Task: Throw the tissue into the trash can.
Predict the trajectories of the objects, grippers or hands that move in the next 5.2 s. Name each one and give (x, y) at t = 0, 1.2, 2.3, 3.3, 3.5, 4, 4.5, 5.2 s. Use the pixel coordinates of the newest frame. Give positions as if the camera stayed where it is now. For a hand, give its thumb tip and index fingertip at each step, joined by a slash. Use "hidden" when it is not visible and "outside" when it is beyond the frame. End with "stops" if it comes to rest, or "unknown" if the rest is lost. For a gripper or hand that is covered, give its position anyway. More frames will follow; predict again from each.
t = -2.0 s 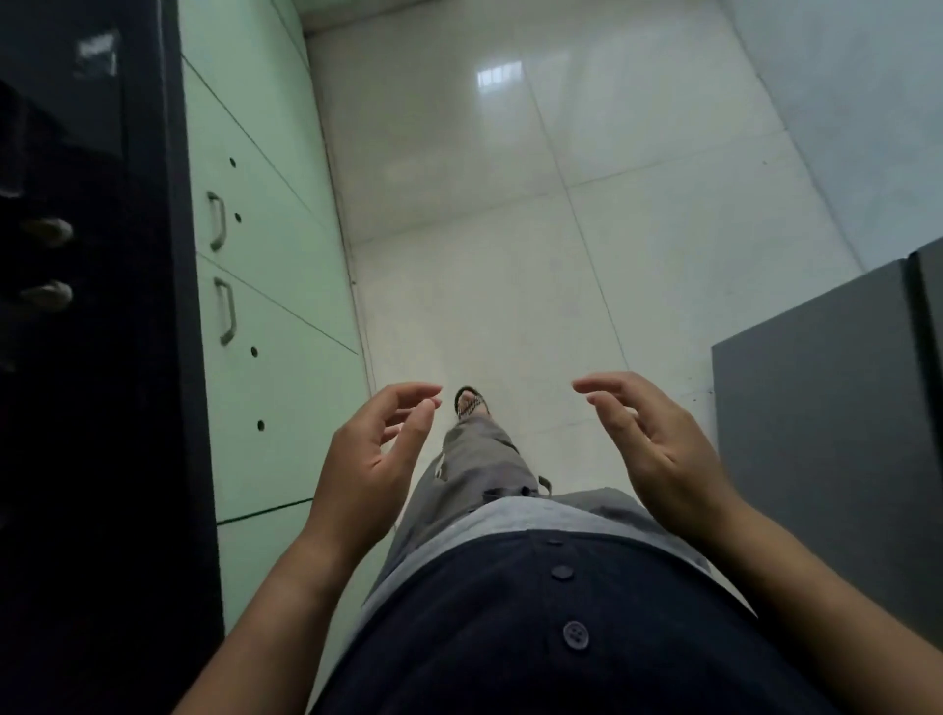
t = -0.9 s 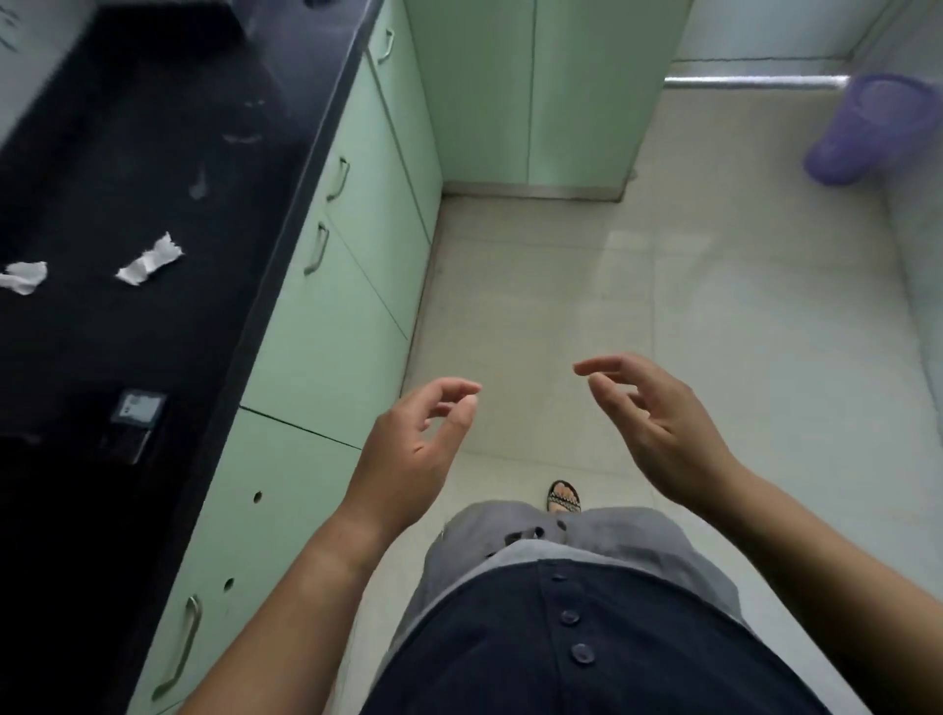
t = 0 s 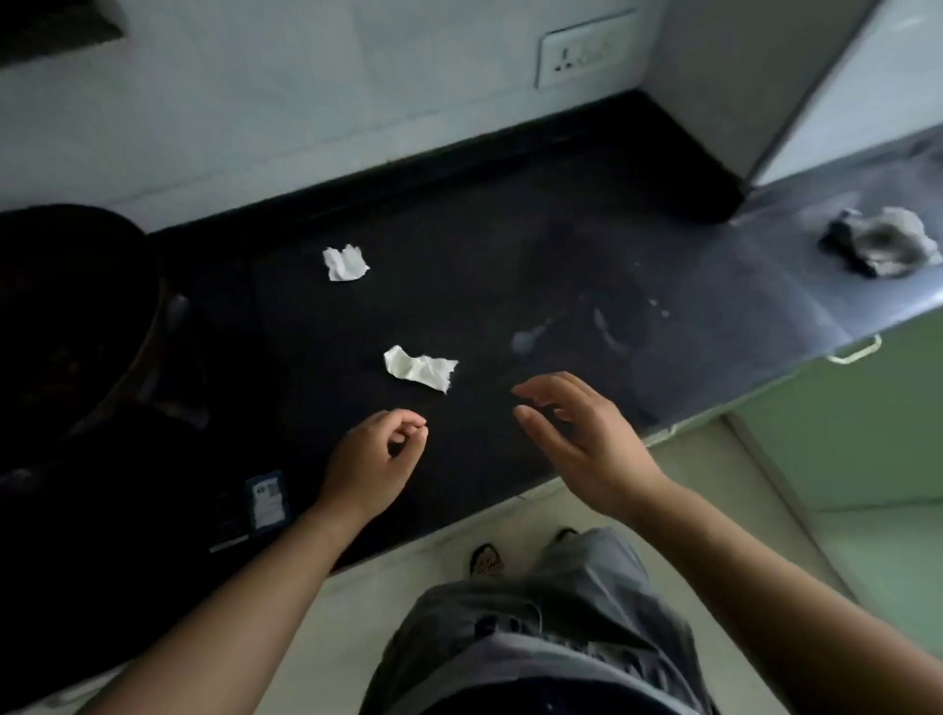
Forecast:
crumpled white tissue: (420, 369) hidden (479, 378) outside outside hidden hidden outside
crumpled white tissue: (345, 264) (337, 265) (478, 377) outside outside hidden hidden outside
left hand: (423, 431)/(427, 429) (369, 376)/(351, 351) (379, 364)/(365, 342) outside outside unknown
right hand: (518, 406)/(512, 394) (336, 262)/(329, 256) (442, 366)/(443, 370) outside outside unknown

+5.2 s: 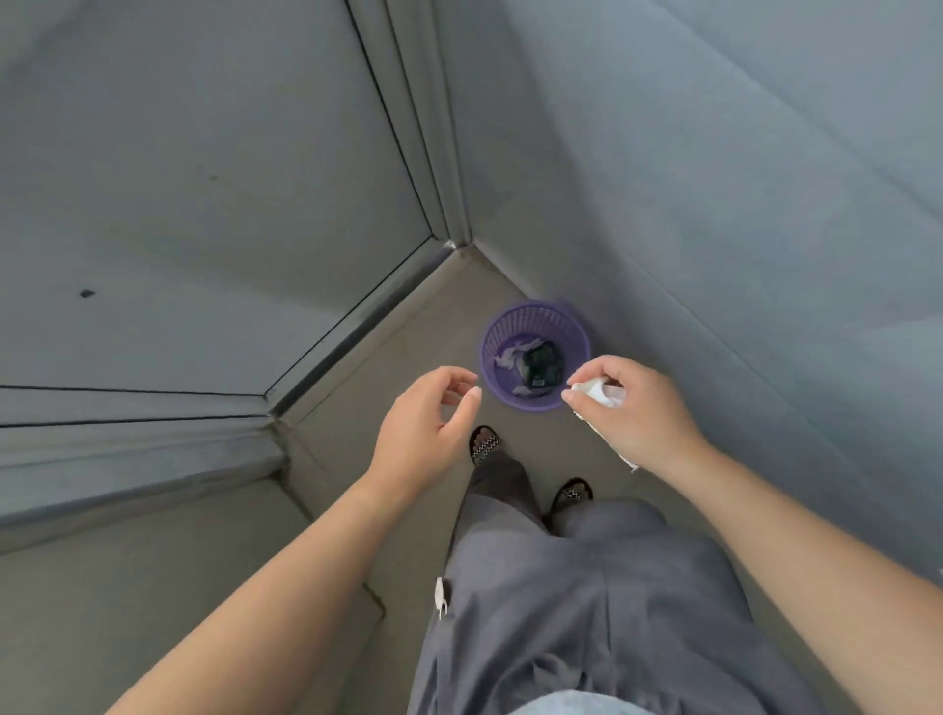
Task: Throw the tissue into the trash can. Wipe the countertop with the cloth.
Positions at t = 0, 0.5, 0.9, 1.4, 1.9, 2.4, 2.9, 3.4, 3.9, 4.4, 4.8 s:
crumpled white tissue: (601, 394) (543, 352) (513, 360) (513, 360) (513, 360) (513, 360) hidden hidden hidden hidden hidden
crumpled white tissue: (598, 391) (542, 350) (513, 360) (513, 360) (513, 360) (513, 360) hidden hidden hidden hidden hidden
left hand: (474, 388)/(478, 382) (478, 345)/(470, 328) (490, 349)/(484, 336) (477, 318)/(471, 317) (441, 365)/(458, 350) outside outside outside outside outside outside
right hand: (565, 390)/(568, 387) (531, 344)/(533, 341) (518, 356)/(526, 344) (529, 333)/(538, 319) (553, 346)/(527, 325) (707, 670)/(650, 626) outside outside outside unknown

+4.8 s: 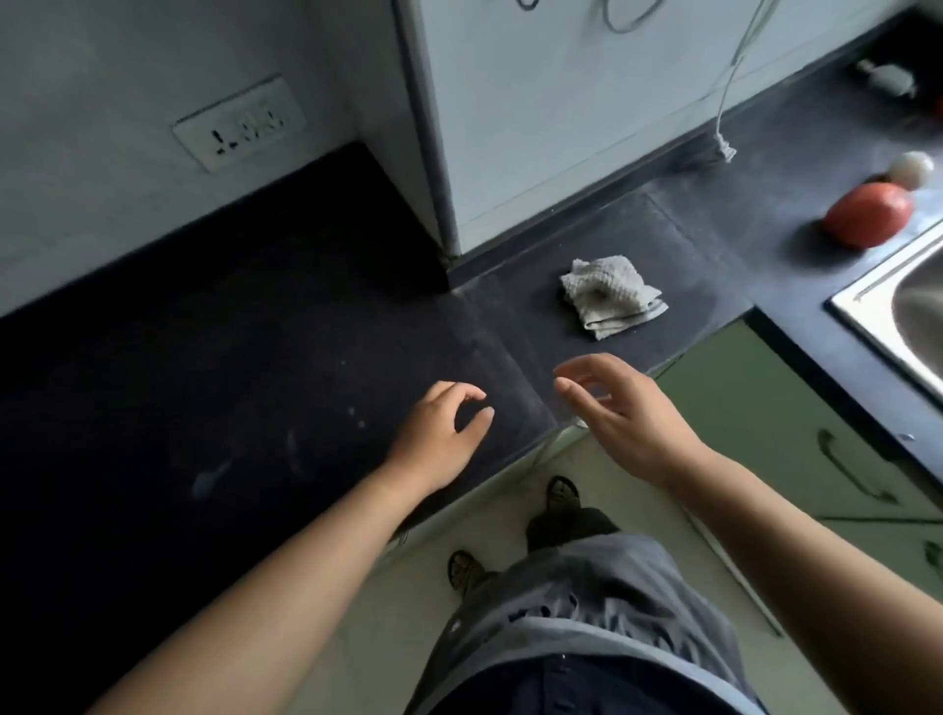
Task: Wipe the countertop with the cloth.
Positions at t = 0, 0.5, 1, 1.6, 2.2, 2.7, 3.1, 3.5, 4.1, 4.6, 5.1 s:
folded gray cloth: (611, 295) (598, 295) (584, 339) (415, 375) (352, 405) (284, 433) (240, 486) (197, 515) (242, 516) (342, 482) (341, 450)
left hand: (487, 410)/(484, 398) (505, 375)/(481, 335) (508, 364)/(481, 336) (363, 441)/(345, 411) (179, 532)/(159, 506) (118, 578)/(106, 558) (123, 599)/(112, 572) (123, 602)/(112, 572) (116, 594)/(110, 565) (289, 568)/(277, 537) (292, 563)/(277, 535)
right hand: (556, 380)/(551, 376) (576, 266)/(576, 251) (572, 341)/(561, 317) (394, 365)/(388, 341) (334, 397)/(341, 376) (255, 427)/(267, 409) (211, 492)/(208, 476) (170, 520)/(174, 499) (210, 521)/(218, 499) (321, 481)/(323, 459) (328, 442)/(326, 420)

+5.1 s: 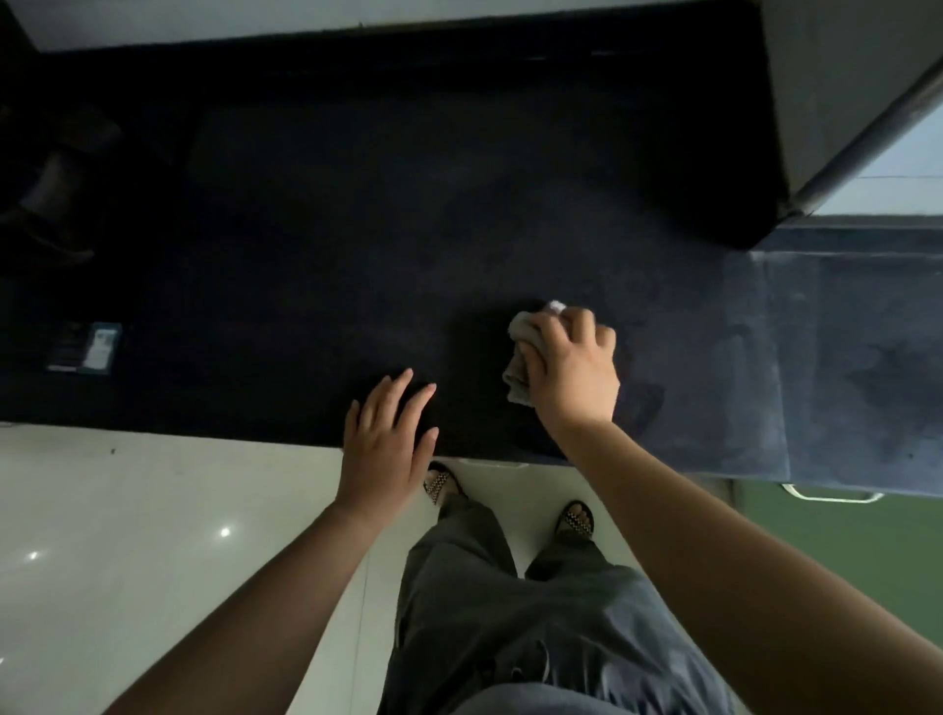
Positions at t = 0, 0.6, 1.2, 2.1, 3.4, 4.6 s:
folded gray cloth: (532, 354) (360, 312) (275, 253) (521, 285) (606, 371) (828, 440)
left hand: (433, 427)/(427, 392) (271, 348)/(265, 318) (212, 318)/(203, 290) (364, 354)/(368, 320) (506, 398)/(506, 358) (623, 394)/(612, 345)
right hand: (530, 340)/(536, 315) (353, 308)/(364, 286) (266, 245)/(277, 228) (515, 273)/(529, 253) (600, 362)/(612, 340) (827, 422)/(842, 399)

